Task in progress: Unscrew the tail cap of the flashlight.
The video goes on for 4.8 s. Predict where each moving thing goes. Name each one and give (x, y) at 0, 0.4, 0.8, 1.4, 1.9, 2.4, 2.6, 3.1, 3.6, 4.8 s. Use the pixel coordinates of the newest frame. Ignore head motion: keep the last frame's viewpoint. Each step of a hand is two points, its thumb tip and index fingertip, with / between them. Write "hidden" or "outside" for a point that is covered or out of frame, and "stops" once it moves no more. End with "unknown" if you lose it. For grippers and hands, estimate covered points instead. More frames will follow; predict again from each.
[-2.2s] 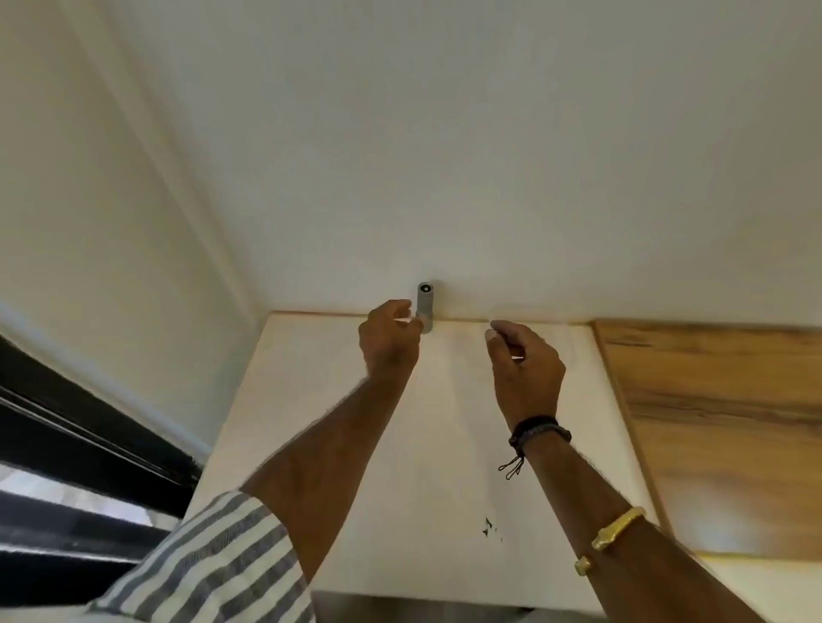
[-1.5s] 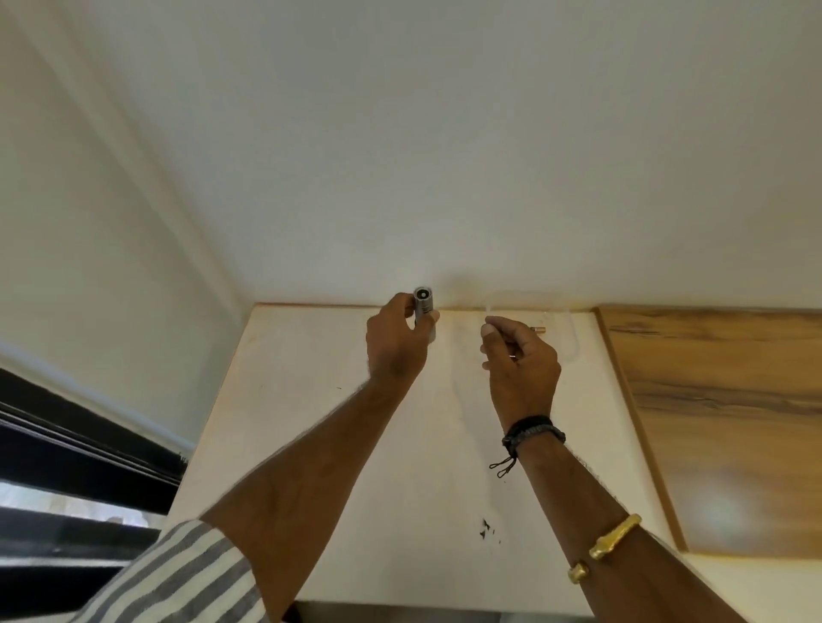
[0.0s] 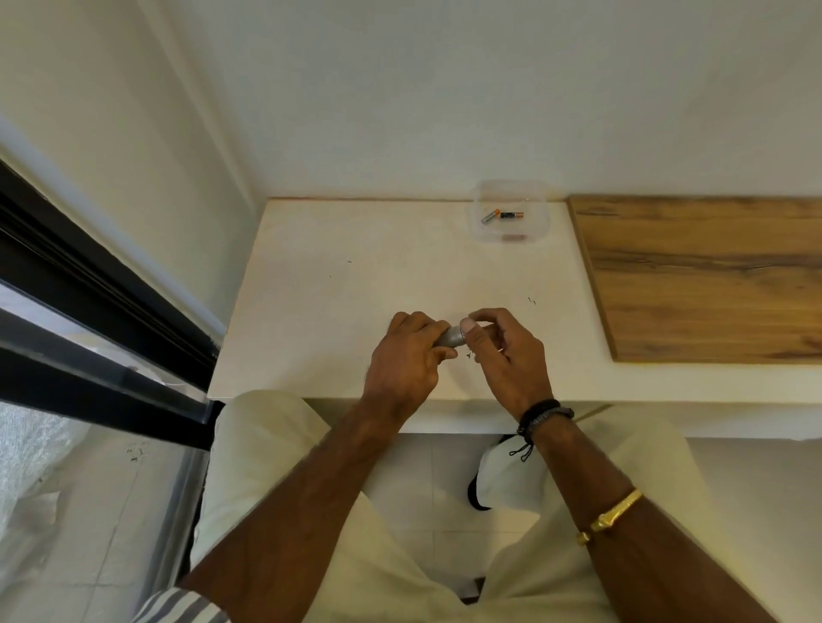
silver flashlight tail cap: (465, 333) (464, 337) (465, 342) (467, 348) (467, 347) (466, 347) (467, 347) (467, 348) (468, 348) (510, 324)
right hand: (467, 322)/(469, 319) (467, 346)/(460, 327) (463, 344)/(463, 334) (468, 357)/(463, 337) (467, 354)/(463, 336) (465, 351)/(464, 336) (455, 357)/(461, 324) (469, 358)/(462, 339) (465, 356)/(463, 338) (507, 324)/(513, 314)

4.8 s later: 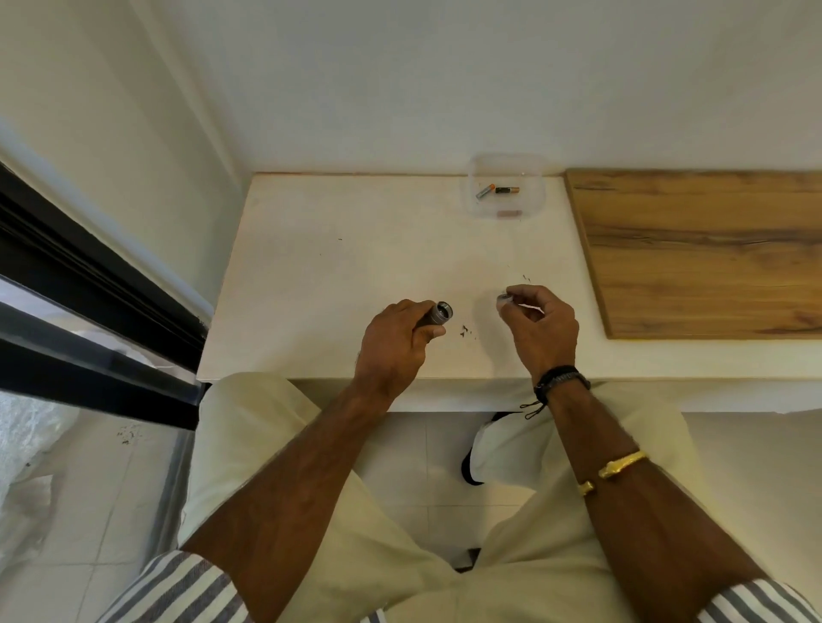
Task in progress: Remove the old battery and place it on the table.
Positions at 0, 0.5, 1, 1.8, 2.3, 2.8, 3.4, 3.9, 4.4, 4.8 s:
silver flashlight body: (432, 316) (437, 312) (451, 319) (452, 308) (426, 283) stops
black battery holder: hidden hidden hidden (480, 313) (490, 302) (489, 301) (460, 318) (458, 333) (462, 344) (459, 341)
copper battery: hidden hidden hidden (480, 312) (491, 301) (492, 300) (462, 316) hidden hidden hidden
left hand: (436, 322)/(435, 309) (442, 318)/(441, 307) (444, 327)/(454, 304) (443, 317)/(453, 295) (425, 287)/(429, 273) (428, 285)/(423, 268) (442, 323)/(437, 297) (449, 339)/(452, 317) (459, 350)/(460, 328) (454, 342)/(452, 325)
right hand: (502, 302)/(508, 292) (512, 300)/(522, 298) (505, 303)/(502, 296) (490, 312)/(481, 304) (504, 308)/(501, 298) (504, 308)/(498, 297) (477, 323)/(472, 312) (465, 334)/(468, 329) (465, 339)/(468, 338) (466, 335)/(464, 336)

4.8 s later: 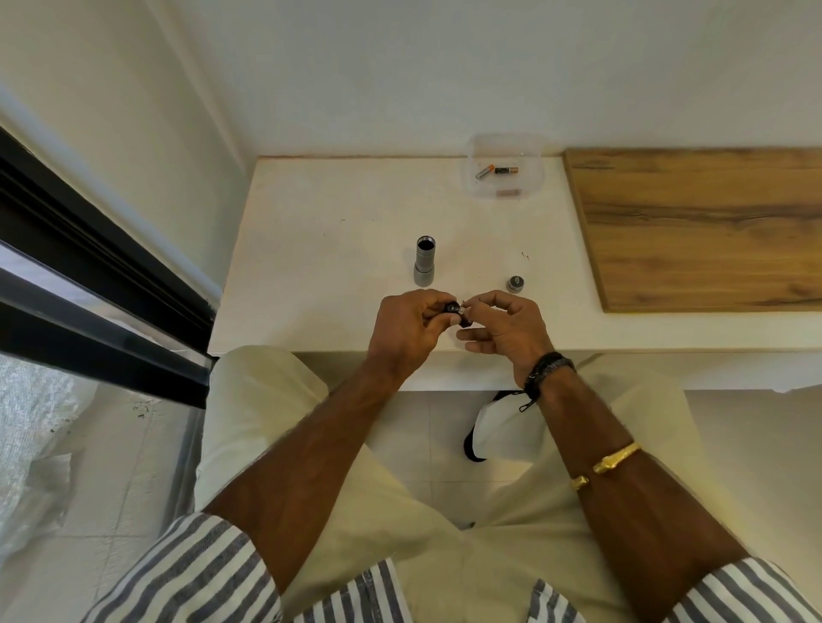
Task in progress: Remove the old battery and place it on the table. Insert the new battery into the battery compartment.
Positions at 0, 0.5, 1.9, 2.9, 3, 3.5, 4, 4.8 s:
black battery holder: (457, 313) (454, 310) (443, 303) (442, 322) (442, 323) (442, 317) (444, 306) (450, 308)
copper battery: hidden (470, 310) (522, 280) stops
copper battery: hidden hidden (444, 300) hidden hidden (457, 314) (533, 271) (530, 283)
left hand: (453, 314)/(451, 298) (449, 308)/(448, 295) (435, 292)/(451, 282) (442, 303)/(448, 303) (441, 305)/(446, 304) (435, 301)/(445, 301) (443, 307)/(451, 297) (442, 306)/(452, 290)
right hand: (464, 307)/(463, 308) (477, 308)/(472, 305) (529, 285)/(537, 277) (454, 328)/(450, 316) (454, 329)/(451, 317) (462, 317)/(456, 308) (539, 279)/(545, 272) (531, 287)/(538, 283)

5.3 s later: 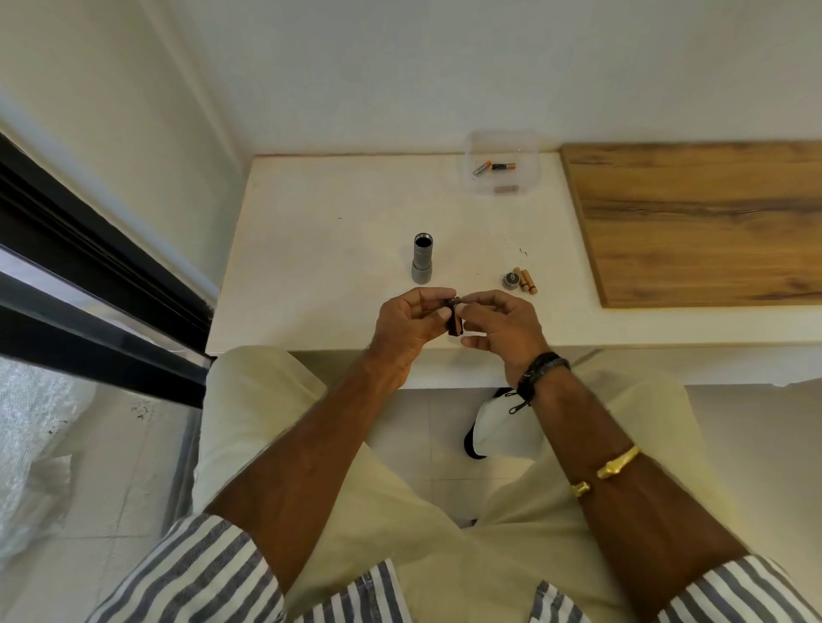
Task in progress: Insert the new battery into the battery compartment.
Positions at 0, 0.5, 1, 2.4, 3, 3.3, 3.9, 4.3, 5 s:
black battery holder: (453, 317) (457, 320) (458, 322) (455, 300) (464, 290) (466, 286) stops
copper battery: (459, 321) (462, 324) hidden (539, 280) stops
left hand: (446, 313)/(450, 296) (455, 321)/(458, 300) (455, 320)/(456, 301) (447, 296)/(454, 285) (455, 286)/(462, 276) (456, 278)/(464, 273) stops
right hand: (459, 307)/(460, 305) (462, 316)/(462, 313) (465, 315)/(464, 311) (538, 287)/(544, 282) (529, 241)/(527, 231) (506, 172)/(501, 165) (482, 163)/(490, 163) (487, 165)/(494, 162) (496, 163)/(509, 156)

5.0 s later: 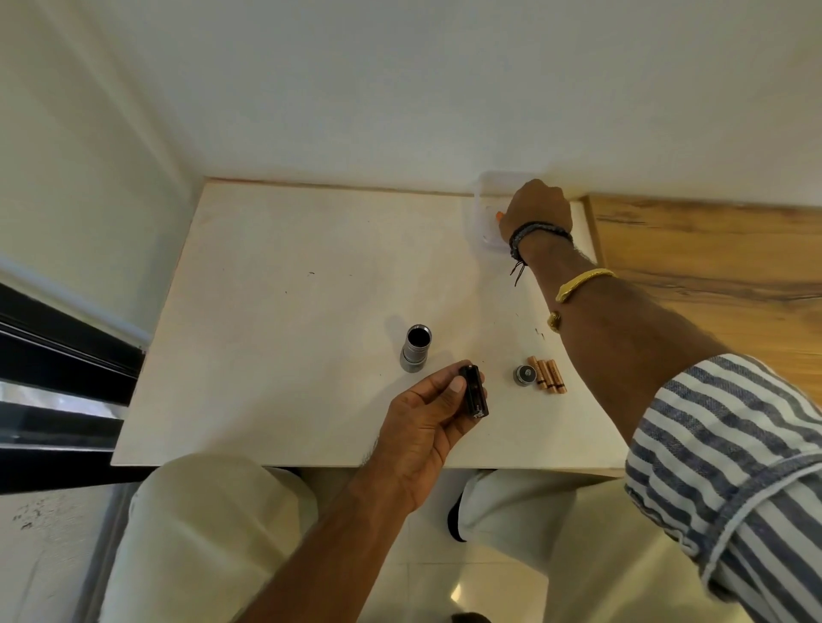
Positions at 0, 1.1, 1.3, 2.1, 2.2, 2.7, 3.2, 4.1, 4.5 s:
black battery holder: (474, 390) (474, 421) (475, 435) (457, 429) (458, 425) (465, 408) (470, 395) (466, 390) (467, 397)
silver and orange battery: hidden (512, 409) (506, 428) (462, 436) (463, 433) hidden hidden hidden hidden
black and orange battery: hidden hidden hidden hidden hidden hidden hidden (514, 207) (501, 309)
left hand: (460, 384)/(469, 366) (466, 412)/(473, 394) (466, 426)/(471, 406) (449, 420)/(454, 401) (451, 419)/(458, 398) (458, 401)/(464, 385) (458, 387)/(467, 375) (454, 381)/(463, 370) (459, 392)/(468, 380)
right hand: (509, 211)/(525, 203) (509, 404)/(514, 381) (501, 422)/(508, 395) (473, 444)/(471, 423) (474, 439)/(470, 420) (527, 317)/(526, 304) (531, 225)/(527, 221) (518, 214)/(511, 201) (509, 314)/(495, 291)

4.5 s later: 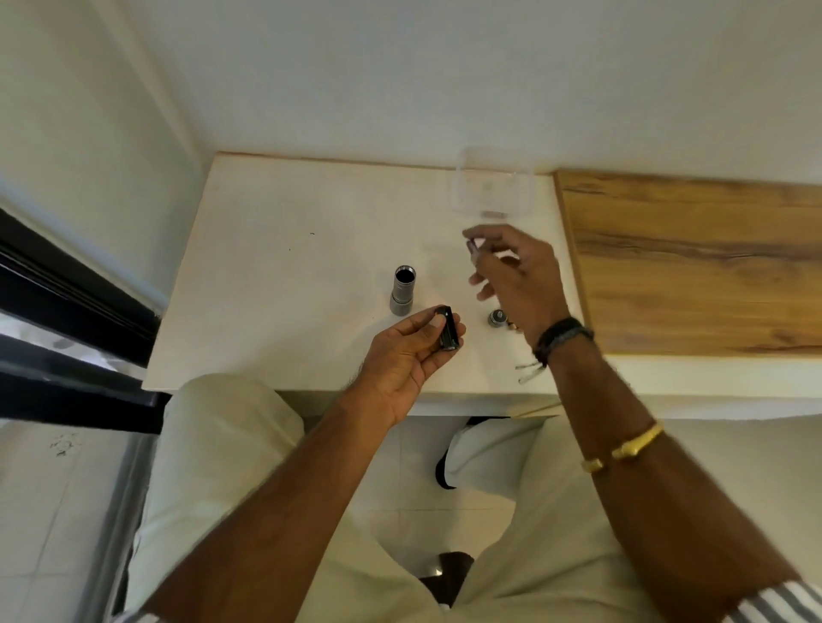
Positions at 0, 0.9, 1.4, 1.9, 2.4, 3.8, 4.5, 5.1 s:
black battery holder: (447, 328) (446, 350) (445, 352) (445, 336) (446, 327) (440, 336) (436, 354) (428, 360)
black and orange battery: (473, 248) (456, 347) (449, 351) hidden hidden hidden hidden hidden
copper battery: (493, 214) (493, 214) (493, 214) (493, 214) (493, 214) (479, 286) (447, 351) (435, 355)
left hand: (440, 323)/(448, 315) (444, 348)/(442, 330) (442, 350)/(441, 331) (445, 333)/(449, 326) (442, 322)/(448, 316) (431, 336)/(438, 316) (433, 352)/(437, 331) (422, 348)/(431, 340)
right hand: (480, 256)/(469, 236) (463, 337)/(464, 327) (461, 346)/(458, 329) (486, 306)/(489, 295) (498, 192)/(497, 185) (486, 289)/(482, 275) (463, 359)/(461, 345) (444, 368)/(438, 356)

